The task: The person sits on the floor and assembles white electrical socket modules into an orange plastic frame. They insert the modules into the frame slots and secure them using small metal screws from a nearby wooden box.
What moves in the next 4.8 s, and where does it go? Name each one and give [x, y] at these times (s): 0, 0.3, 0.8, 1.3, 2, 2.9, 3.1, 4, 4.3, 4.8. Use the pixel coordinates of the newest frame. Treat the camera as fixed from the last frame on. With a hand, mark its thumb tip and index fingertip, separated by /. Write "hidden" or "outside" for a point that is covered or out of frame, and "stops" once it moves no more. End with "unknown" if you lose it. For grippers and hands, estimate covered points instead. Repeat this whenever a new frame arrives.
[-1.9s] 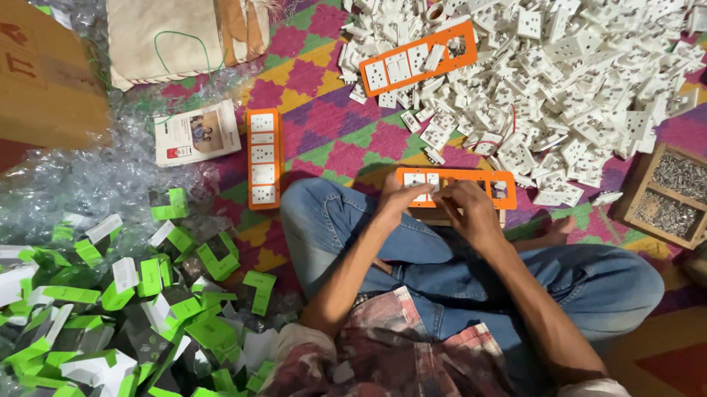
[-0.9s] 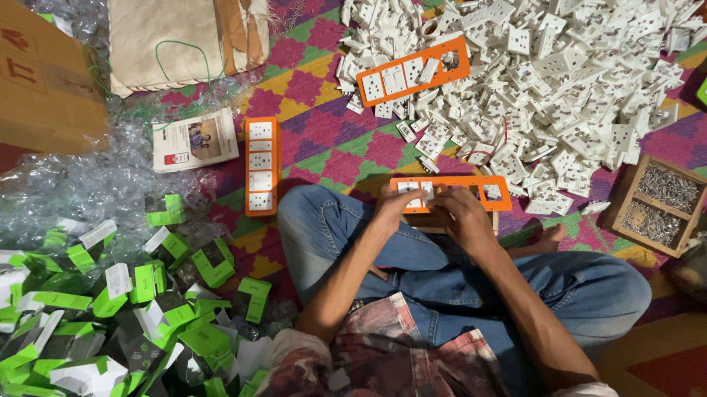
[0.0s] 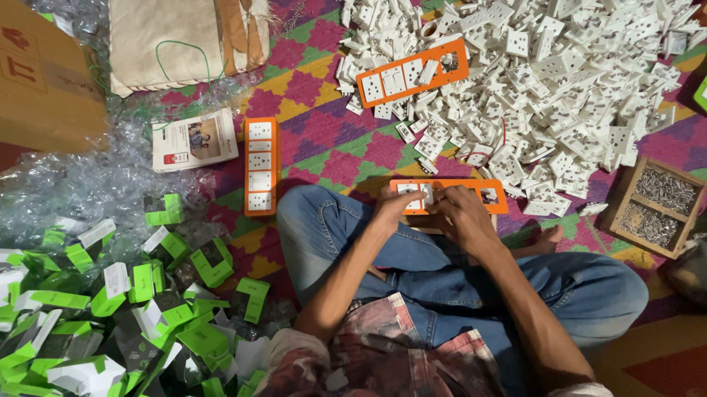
orange plastic frame with two white modules: [449, 196] [451, 196] [459, 190] [467, 194] [439, 219] [439, 218] [440, 220] [435, 216] [432, 215] [426, 215]
small white switch module: [426, 194] [428, 195] [428, 191] [437, 190] [438, 203] [438, 198] [438, 197] [434, 193] [432, 193] [426, 195]
left hand: [423, 195]/[418, 185] [423, 194]/[418, 186] [420, 188]/[420, 182] [411, 178]/[425, 178] [419, 195]/[433, 192] [419, 189]/[438, 192] [421, 184]/[433, 188] [418, 187]/[435, 191] [415, 187]/[438, 190] [412, 185]/[443, 193]
right hand: [438, 220]/[431, 210] [437, 220]/[430, 206] [447, 216]/[430, 197] [449, 208]/[441, 194] [452, 205]/[446, 202] [457, 207]/[459, 206] [454, 204]/[456, 203] [452, 203]/[450, 202] [449, 203]/[455, 206] [453, 201]/[465, 193]

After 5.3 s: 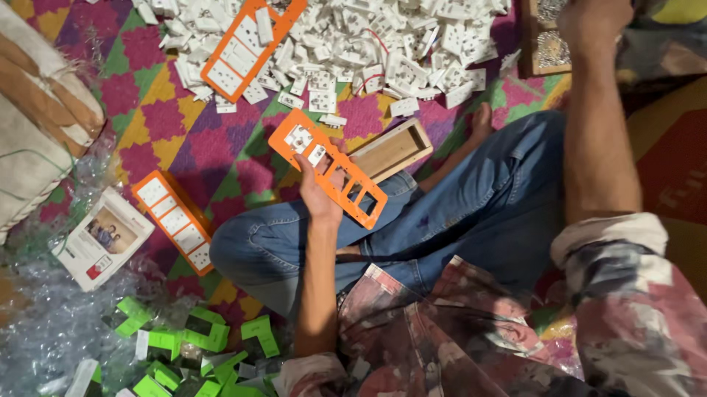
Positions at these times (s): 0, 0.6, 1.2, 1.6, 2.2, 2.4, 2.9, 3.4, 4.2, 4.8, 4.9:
orange plastic frame with two white modules: [328, 169] [333, 169] [330, 170] [335, 169] [340, 172] [339, 172] [348, 170] stops
small white switch module: [316, 154] [319, 149] [316, 150] [321, 147] [328, 150] [328, 149] [337, 146] stops
small metal screw: hidden hidden hidden hidden hidden [436, 49] [343, 146] [340, 146] stops
left hand: [293, 158]/[322, 138] [299, 151]/[335, 138] [298, 150]/[327, 135] [302, 147]/[331, 134] [308, 146]/[336, 133] [308, 145]/[338, 133] [319, 141]/[349, 135] [318, 145]/[345, 132] [317, 144]/[345, 132] [317, 142]/[350, 137] [318, 141]/[351, 134]
right hand: [576, 2]/outside [555, 24]/[575, 12] [563, 49]/[588, 33] [551, 54]/[574, 42] [519, 7]/[522, 1] [443, 58]/[444, 44] [351, 151]/[349, 147] [348, 147]/[346, 141] stops

